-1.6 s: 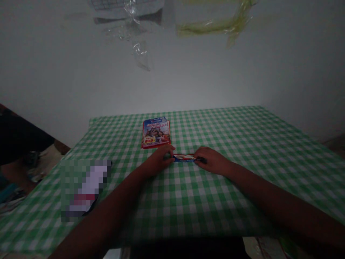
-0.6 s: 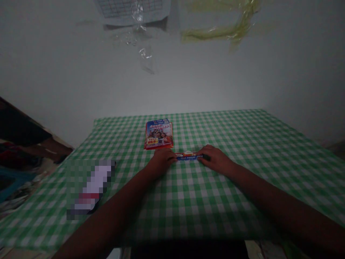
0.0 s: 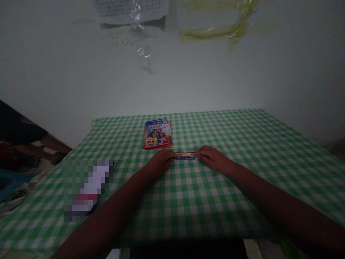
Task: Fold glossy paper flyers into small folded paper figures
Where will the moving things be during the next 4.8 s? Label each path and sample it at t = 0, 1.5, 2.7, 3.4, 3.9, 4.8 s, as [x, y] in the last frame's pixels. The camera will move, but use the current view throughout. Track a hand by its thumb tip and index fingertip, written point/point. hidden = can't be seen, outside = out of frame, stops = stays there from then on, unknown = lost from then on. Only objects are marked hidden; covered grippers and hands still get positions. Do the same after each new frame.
left hand: [173, 159]/[179, 158] [174, 158]/[182, 155] [174, 160]/[177, 159] [173, 161]/[176, 161] [173, 162]/[176, 163] [179, 169]/[181, 167]
right hand: [199, 157]/[193, 158] [196, 157]/[192, 158] [196, 158]/[193, 158] [196, 161]/[192, 160] [197, 161]/[195, 160] [198, 164]/[193, 159]

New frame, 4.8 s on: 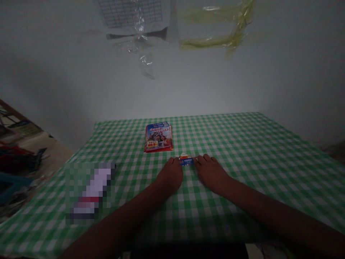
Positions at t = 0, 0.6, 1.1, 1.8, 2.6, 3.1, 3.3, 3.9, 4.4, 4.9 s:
folded blue and red glossy flyer: [186, 160] [188, 161] [188, 161] [191, 162] [190, 166] stops
left hand: [180, 171]/[182, 170] [192, 177]/[192, 164] [192, 176]/[192, 164] [194, 176]/[196, 167] [188, 171]/[194, 163] [188, 172]/[192, 164] [188, 171]/[190, 165] [188, 171]/[191, 166] stops
right hand: [199, 167]/[194, 162] [201, 168]/[197, 162] [206, 169]/[205, 169] [196, 163]/[195, 159] [196, 165]/[195, 161] [197, 164]/[196, 164] [197, 164]/[195, 165] [195, 169]/[191, 171] [199, 176]/[190, 176] [200, 179]/[195, 180]

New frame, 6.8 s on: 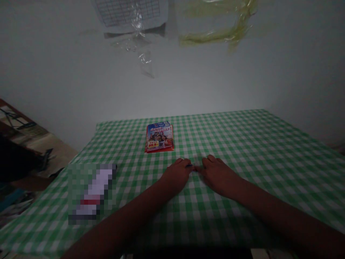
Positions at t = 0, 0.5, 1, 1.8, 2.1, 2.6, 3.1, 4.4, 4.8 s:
folded blue and red glossy flyer: [191, 167] [192, 168] [190, 167] [191, 170] [185, 173] [186, 172] [186, 169] [186, 161] [186, 162]
left hand: [190, 172]/[195, 169] [190, 172]/[194, 169] [189, 174]/[195, 169] [188, 171]/[194, 168] [180, 172]/[177, 169] [181, 177]/[174, 176] [179, 174]/[175, 173] [178, 172]/[182, 170] [176, 168]/[180, 169]
right hand: [202, 173]/[197, 170] [206, 173]/[205, 176] [199, 170]/[193, 167] [200, 173]/[191, 170] [199, 176]/[192, 171] [196, 178]/[194, 175] [196, 177]/[193, 173] [193, 180]/[192, 165] [195, 178]/[192, 165]

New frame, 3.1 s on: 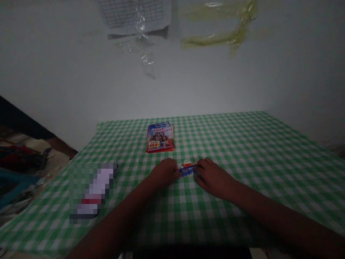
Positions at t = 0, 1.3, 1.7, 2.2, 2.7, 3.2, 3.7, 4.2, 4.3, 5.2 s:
folded blue and red glossy flyer: [187, 169] [187, 161] [187, 162] [187, 161] [188, 163] stops
left hand: [180, 174]/[176, 173] [179, 172]/[183, 171] [177, 168]/[181, 169] [177, 169]/[183, 169] [178, 166]/[181, 168] [180, 171]/[182, 171] [178, 169]/[182, 171] [178, 173]/[183, 166] [177, 174]/[182, 165] [181, 175]/[182, 171]
right hand: [197, 178]/[194, 173] [194, 180]/[193, 165] [196, 178]/[193, 166] [196, 179]/[193, 166] [196, 179]/[193, 166] stops

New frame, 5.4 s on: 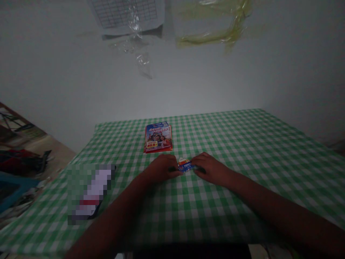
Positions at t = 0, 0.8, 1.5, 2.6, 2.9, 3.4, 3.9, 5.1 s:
folded blue and red glossy flyer: [185, 165] [186, 165] [189, 170] stops
left hand: [182, 175]/[179, 172] [186, 174]/[189, 165] [192, 174]/[190, 159] [188, 170]/[190, 163] [183, 172]/[187, 162] [179, 178]/[189, 167] [185, 180]/[190, 174] [185, 180]/[190, 171]
right hand: [196, 171]/[188, 167] [193, 164]/[190, 161] [191, 167]/[186, 157] [192, 165]/[186, 158] [195, 164]/[187, 161] [197, 168]/[189, 171] [194, 180]/[189, 178] [198, 171]/[196, 170]

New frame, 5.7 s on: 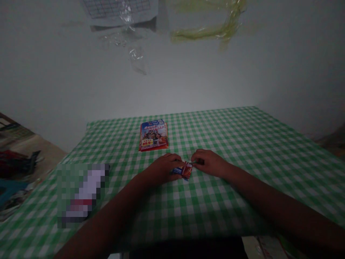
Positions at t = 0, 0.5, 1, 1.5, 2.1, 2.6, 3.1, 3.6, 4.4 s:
right hand: [194, 165]/[192, 164] [192, 165]/[192, 166] [192, 163]/[192, 166] [193, 164]/[192, 165] [189, 174]/[192, 165] [188, 175]/[192, 165] [192, 167]/[188, 165] [193, 174]/[185, 168] [185, 188]/[183, 167]

